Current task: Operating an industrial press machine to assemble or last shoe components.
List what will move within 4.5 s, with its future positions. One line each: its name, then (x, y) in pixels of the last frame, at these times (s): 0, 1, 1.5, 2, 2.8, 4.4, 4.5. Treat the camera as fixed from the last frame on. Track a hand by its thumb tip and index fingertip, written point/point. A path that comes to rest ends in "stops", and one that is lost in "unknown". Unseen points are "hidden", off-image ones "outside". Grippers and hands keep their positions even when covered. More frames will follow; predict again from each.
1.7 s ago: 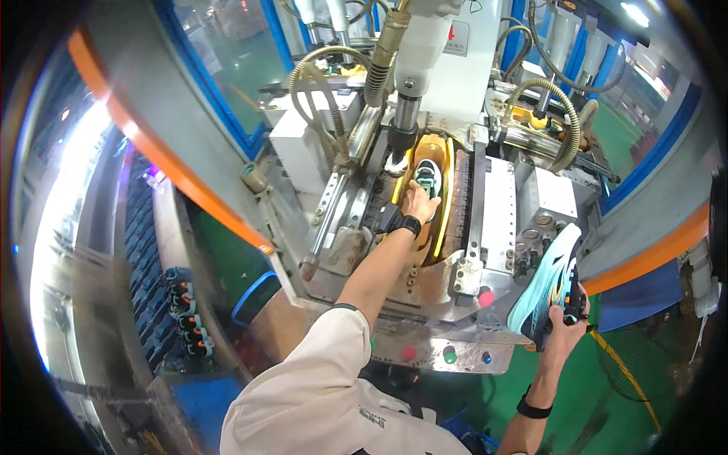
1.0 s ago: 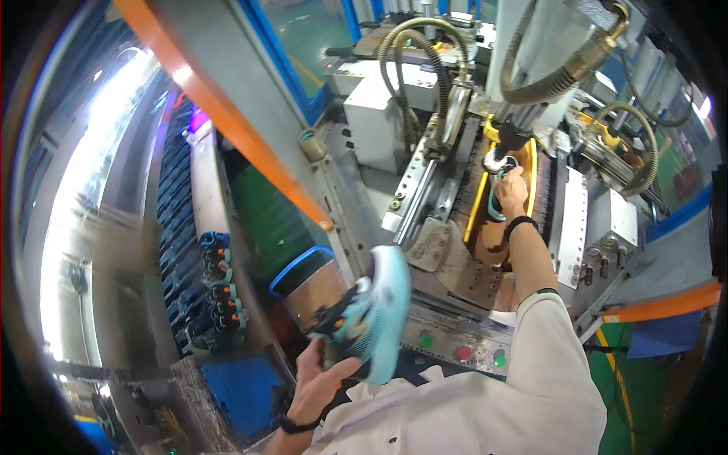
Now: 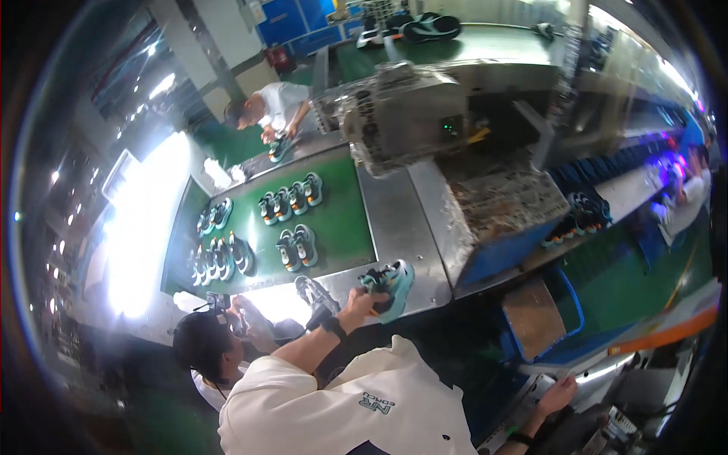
black and turquoise sneaker: (387, 289) (301, 250) stops
black and turquoise sneaker: (375, 35) (375, 35) (362, 32) (375, 34) (481, 181) hidden hidden
left hand: (384, 296)/(383, 294) (294, 101)/(289, 103) (377, 41)/(364, 42) (354, 62)/(346, 31) (468, 190)/(478, 162) outside outside
right hand: (564, 373)/(571, 370) (577, 208)/(581, 216) (556, 197)/(562, 195) (537, 176)/(554, 163) (479, 199)/(493, 183) unknown

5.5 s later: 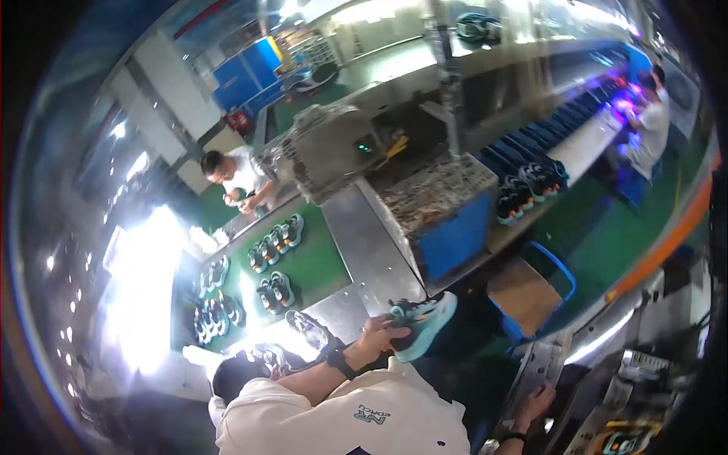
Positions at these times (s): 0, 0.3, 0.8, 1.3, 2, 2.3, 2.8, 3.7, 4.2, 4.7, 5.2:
black and turquoise sneaker: (421, 324) (339, 291) (306, 272) (301, 277) (297, 283) stops
black and turquoise sneaker: (315, 78) (315, 78) (315, 78) (319, 87) (337, 124) (482, 224) outside hidden hidden hidden hidden
black and turquoise sneaker: hidden hidden hidden hidden hidden hidden hidden (595, 450) (579, 327) (574, 356) (570, 344)
left hand: (407, 332)/(405, 321) (337, 293)/(332, 290) (319, 282)/(302, 281) (315, 285)/(299, 286) (348, 168)/(404, 187) (436, 212)/(484, 246) outside/(615, 440) (599, 444)/(596, 444) (533, 318)/(532, 313) (528, 337)/(526, 332) (534, 336)/(533, 334)
right hand: (540, 389)/(546, 382) (583, 254)/(589, 245) (411, 36)/(403, 21) (356, 68)/(357, 56) (407, 117)/(390, 93) (522, 246)/(552, 193) outside unknown

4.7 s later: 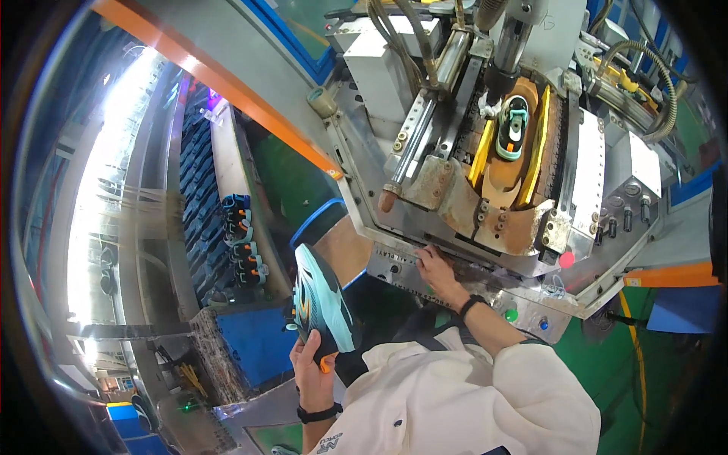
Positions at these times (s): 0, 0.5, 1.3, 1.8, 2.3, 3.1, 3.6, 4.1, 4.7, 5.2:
black and turquoise sneaker: (321, 303) (317, 300) (328, 309) (323, 371) (334, 441) (321, 453) stops
black and turquoise sneaker: (146, 419) (146, 419) (146, 419) (146, 419) (146, 419) (146, 419) (146, 419) (146, 420) (152, 416) (205, 378)
left hand: (313, 335)/(313, 329) (314, 325)/(317, 321) (325, 331)/(326, 327) (334, 382)/(331, 375) (337, 438)/(340, 441) outside (157, 431)/(142, 434) (158, 429)/(151, 437) (178, 442)/(160, 439) (227, 377)/(199, 381)
right hand: (418, 260)/(417, 251) (441, 216)/(441, 208) outside (247, 36)/(258, 20) (158, 171)/(154, 156) (213, 275)/(219, 265) (216, 300)/(220, 291) (214, 306)/(214, 298) (166, 376)/(159, 347) (220, 372)/(200, 357)

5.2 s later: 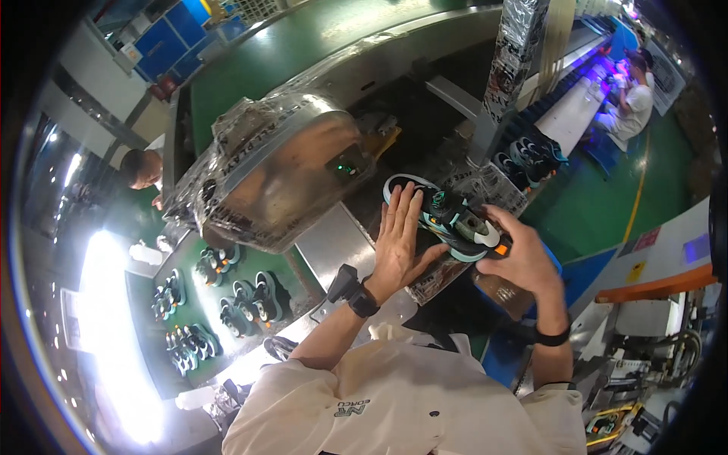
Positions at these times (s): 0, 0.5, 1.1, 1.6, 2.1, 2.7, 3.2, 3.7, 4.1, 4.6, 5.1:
black and turquoise sneaker: (446, 218) (483, 193) outside outside (598, 428) (614, 438) (614, 438) (614, 438) hidden hidden hidden
black and turquoise sneaker: hidden hidden outside (604, 424) (604, 437) (571, 391) (572, 402) (554, 405) (407, 386) (279, 306) (270, 273)
left hand: (444, 246)/(420, 191) (447, 239)/(417, 188) (596, 436)/(607, 413) (590, 426)/(602, 411) (578, 430)/(580, 414) (533, 380)/(534, 366) (533, 390)/(537, 374) (517, 394)/(518, 379) (400, 375)/(397, 364) (289, 309)/(284, 311) (293, 289)/(282, 294)
right hand: (481, 265)/(484, 212) (491, 215)/(512, 181) outside outside (604, 425)/(601, 434) (543, 395)/(549, 393) (600, 432)/(604, 435) unknown

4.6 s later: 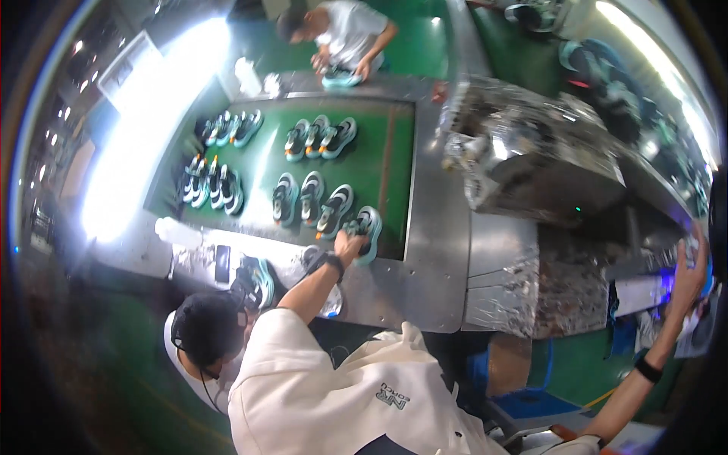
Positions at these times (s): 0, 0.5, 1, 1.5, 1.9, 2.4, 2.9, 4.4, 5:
black and turquoise sneaker: hidden hidden hidden outside outside outside outside (352, 196) (491, 250)
black and turquoise sneaker: (364, 233) (374, 198) (430, 203) hidden hidden hidden hidden hidden hidden
black and turquoise sneaker: (620, 105) (620, 105) (699, 247) outside outside outside outside hidden hidden
black and turquoise sneaker: (582, 64) (582, 64) (582, 64) hidden hidden hidden hidden hidden (575, 49)
left hand: (361, 240)/(351, 237) (374, 226)/(356, 221) (510, 293)/(521, 273) outside outside outside outside (376, 193)/(371, 192) (584, 70)/(565, 56)
right hand: (688, 245)/(697, 225) (633, 115)/(634, 91) unknown

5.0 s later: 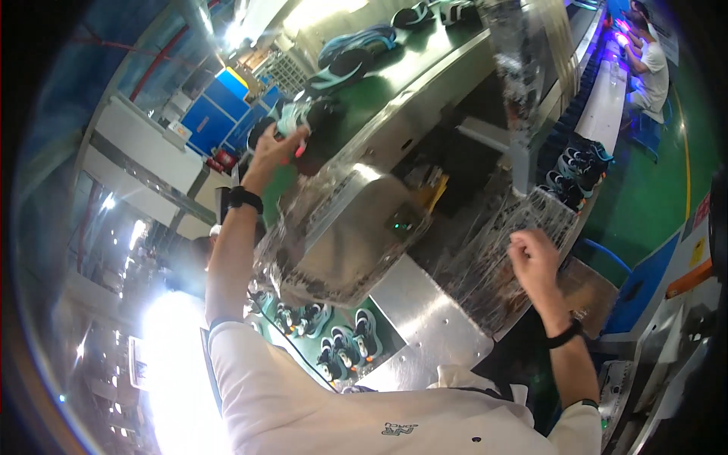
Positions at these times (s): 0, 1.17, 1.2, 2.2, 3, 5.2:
black and turquoise sneaker: (284, 125) (501, 258) (498, 258) hidden hidden hidden
left hand: (299, 131)/(290, 137) (491, 266)/(467, 236) (490, 266)/(465, 237) unknown
right hand: (522, 244)/(523, 235) (523, 279)/(530, 221) (517, 274)/(519, 221) unknown

